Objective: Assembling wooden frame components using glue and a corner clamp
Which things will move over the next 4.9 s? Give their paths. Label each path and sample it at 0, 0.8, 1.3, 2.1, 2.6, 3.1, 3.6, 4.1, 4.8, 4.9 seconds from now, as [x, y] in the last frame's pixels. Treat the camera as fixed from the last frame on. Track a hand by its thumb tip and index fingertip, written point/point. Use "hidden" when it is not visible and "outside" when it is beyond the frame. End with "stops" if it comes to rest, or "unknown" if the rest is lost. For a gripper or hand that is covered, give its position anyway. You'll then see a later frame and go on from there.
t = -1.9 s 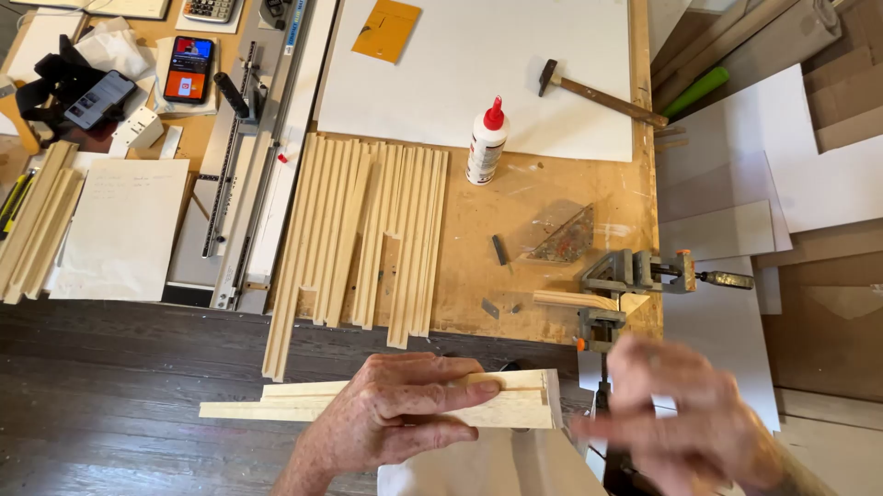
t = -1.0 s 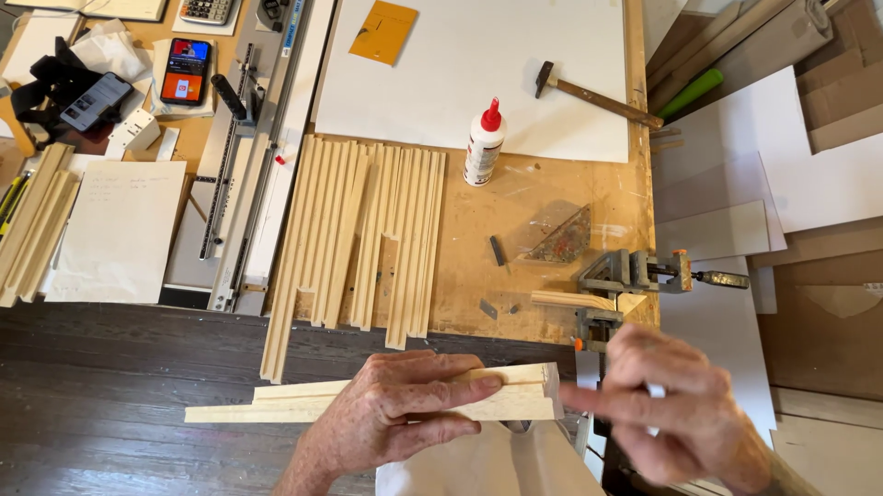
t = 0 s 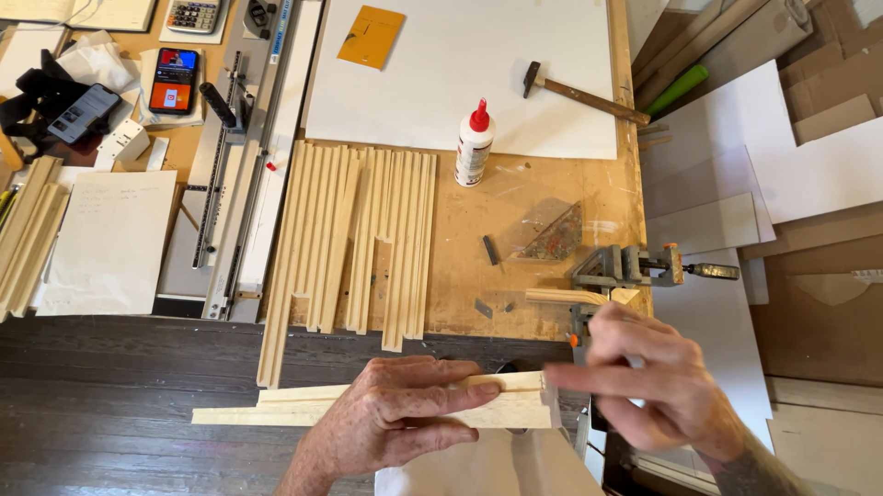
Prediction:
long wooden frame strip: [375, 412] [373, 418] [371, 423] [373, 425] [371, 415] [355, 391] [331, 381] [367, 331] [563, 315] [582, 305]
short wooden frame strip: [406, 389] [403, 395] [401, 400] [403, 403] [400, 390] [382, 367] [358, 358] [433, 330] [615, 332] [636, 326]
left hand: [470, 436]/[492, 388] [466, 444]/[490, 396] [466, 452]/[488, 403] [462, 459]/[484, 408] [454, 444]/[476, 395] [433, 410]/[449, 357] [413, 394]/[424, 345] [510, 359]/[551, 346] [704, 364]/[702, 366] [724, 358]/[717, 363]
right hand: [595, 359]/[551, 374] [617, 421]/[580, 404] [598, 416]/[540, 415] [628, 385]/[553, 356] outside/[564, 433] [557, 404]/[523, 366] [467, 369]/[481, 342] [598, 334]/[595, 296] [727, 378]/[678, 307] [745, 378]/[698, 310]

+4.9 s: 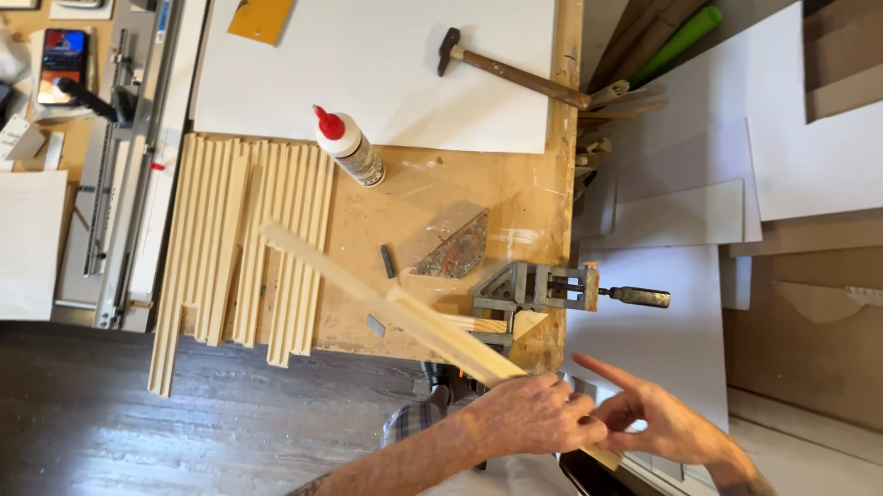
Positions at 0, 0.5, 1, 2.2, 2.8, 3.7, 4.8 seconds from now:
long wooden frame strip: [439, 343] [446, 345] [456, 348] [379, 300] [384, 301] stops
short wooden frame strip: [499, 369] [499, 367] [546, 289] [530, 211] stops
paint-stained triangular plate: [458, 251] [458, 251] [458, 251] [458, 251] [485, 257] [508, 280] [502, 285]
left hand: [586, 418]/[576, 424] [546, 416]/[562, 407] [501, 373]/[528, 376] [455, 313]/[449, 303] [473, 262]/[474, 240] [498, 287]/[499, 260] [459, 332]/[473, 323]
right hand: [605, 443]/[577, 353] [572, 377]/[544, 324] [546, 286]/[551, 245] [528, 214]/[537, 191] [523, 231]/[546, 203] [541, 219]/[553, 206] [532, 387]/[532, 377]

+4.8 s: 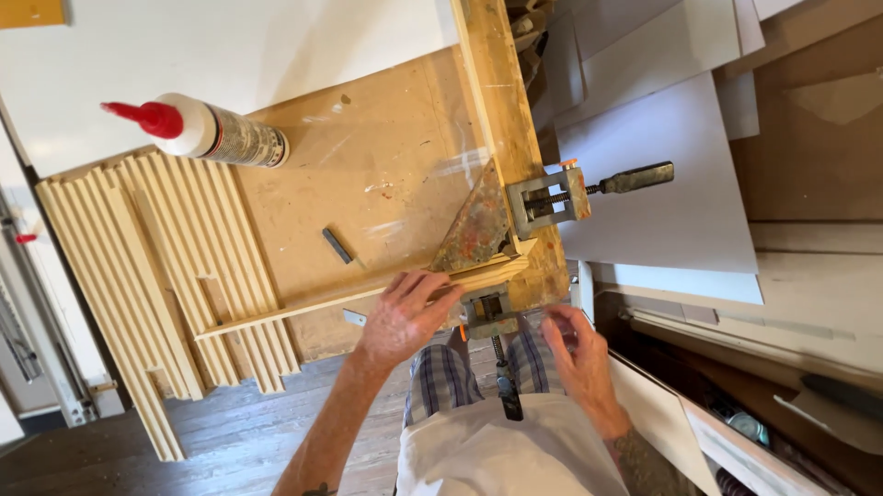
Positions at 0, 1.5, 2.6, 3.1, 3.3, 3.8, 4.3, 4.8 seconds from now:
paint-stained triangular plate: [477, 229] [478, 221] [481, 221] [484, 220] [485, 214] stops
dark clamp screw handle: [509, 394] [511, 391] [504, 375] [515, 386] stops
left hand: [448, 299]/[458, 286] [484, 285]/[486, 280] [483, 287]/[487, 278] [492, 290]/[492, 279] [505, 289]/[503, 268] [503, 276]/[520, 239] stops
right hand: [547, 326]/[544, 312] [501, 399]/[515, 381] [474, 374]/[488, 376] [497, 395]/[532, 391] [537, 191]/[540, 194] [486, 128]/[497, 111] [510, 145]/[511, 130] [659, 180]/[642, 164]

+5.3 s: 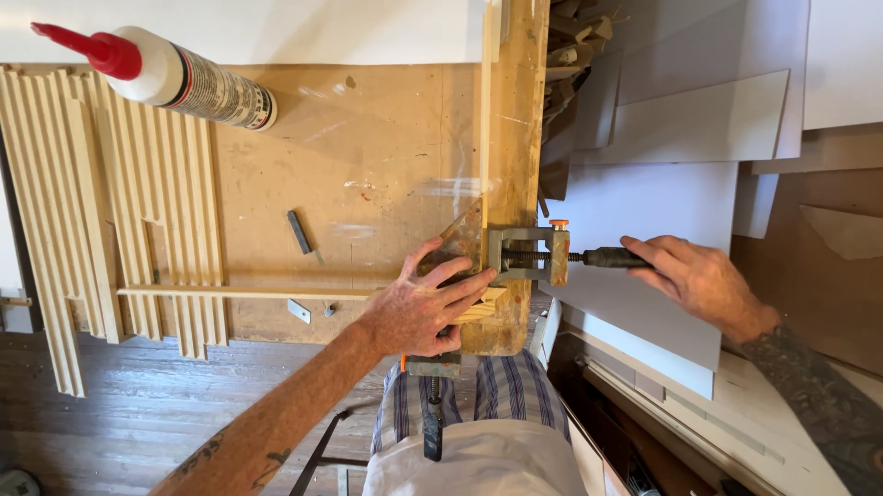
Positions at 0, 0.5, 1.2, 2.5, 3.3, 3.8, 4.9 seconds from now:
long wooden frame strip: [304, 292] [300, 291] [297, 293] [280, 305] [299, 286] [317, 289] [330, 296]
paint-stained triangular plate: [458, 245] [462, 247] [462, 242] [457, 245] [451, 243] [450, 246] [448, 268]
dark clamp screw handle: [433, 430] [433, 430] [433, 430] [433, 430] [428, 405] [433, 427] hidden
left hand: [455, 322]/[482, 288] [458, 322]/[480, 290] [456, 323]/[482, 288] [451, 328]/[475, 296] [448, 330]/[468, 290] [453, 330]/[482, 285] [359, 299]/[374, 293]
right hand: [634, 277]/[630, 240] [630, 280]/[634, 248] [605, 271]/[609, 247] [588, 267]/[609, 266] [420, 397]/[407, 417] [421, 422]/[442, 416] [412, 335]/[461, 320]

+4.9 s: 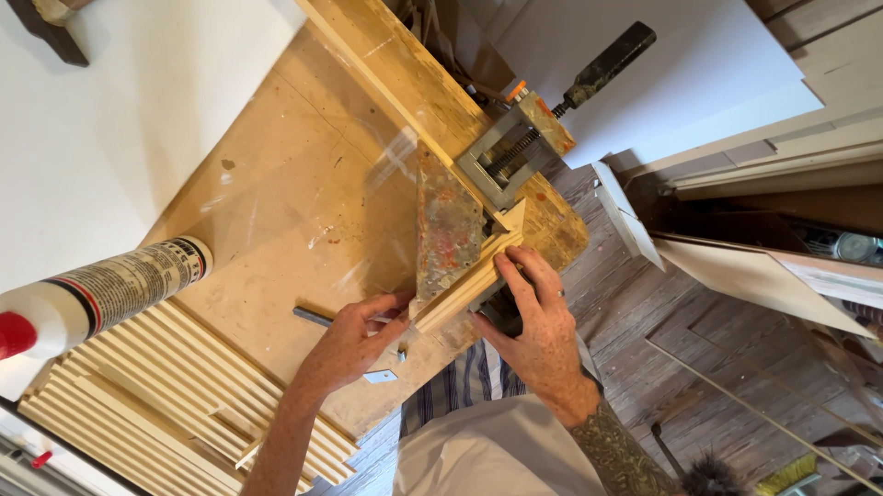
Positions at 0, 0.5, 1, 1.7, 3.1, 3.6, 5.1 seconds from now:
long wooden frame strip: [382, 339] [383, 335] [387, 337] [386, 336] [403, 331] [399, 324] [410, 334]
left hand: [406, 320]/[417, 303] [411, 320]/[419, 295] [411, 319]/[419, 293] [411, 319]/[413, 296] [415, 285]/[433, 260] [477, 273]/[503, 224] [470, 281]/[504, 231]
right hand: [474, 308]/[500, 257] [478, 306]/[504, 255] [479, 308]/[502, 254] [480, 308]/[499, 255] [478, 310]/[507, 241] stops

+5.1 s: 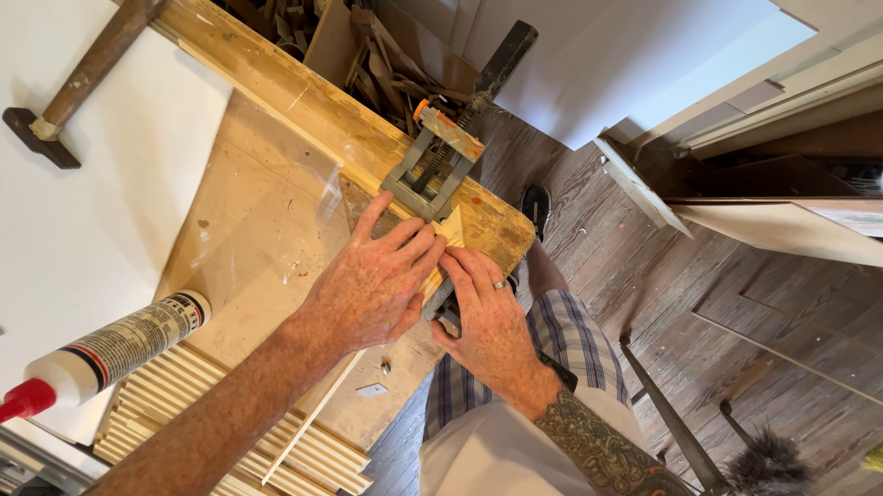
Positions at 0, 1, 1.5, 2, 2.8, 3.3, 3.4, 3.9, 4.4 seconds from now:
long wooden frame strip: [362, 353] [360, 351] [361, 353] [362, 360] [366, 354] [368, 355] [373, 356] [360, 359] [343, 367]
dark clamp screw handle: hidden [546, 373] [547, 369] [546, 372] [532, 359] [545, 353] [551, 350] [555, 361] [555, 361]
left hand: [418, 294]/[440, 243] [415, 288]/[418, 255] [414, 293]/[424, 255] [442, 266]/[427, 278] [423, 283]/[450, 244] [419, 280]/[455, 240] [416, 302]/[457, 245] [470, 322]/[475, 289] [424, 306]/[432, 273]
right hand: [438, 316]/[439, 256] [545, 382]/[543, 355] [551, 351]/[523, 380] [548, 351]/[521, 379] [501, 359]/[533, 369] [529, 385]/[526, 353] [531, 378]/[564, 379] [522, 273]/[525, 255] [467, 223]/[457, 212]

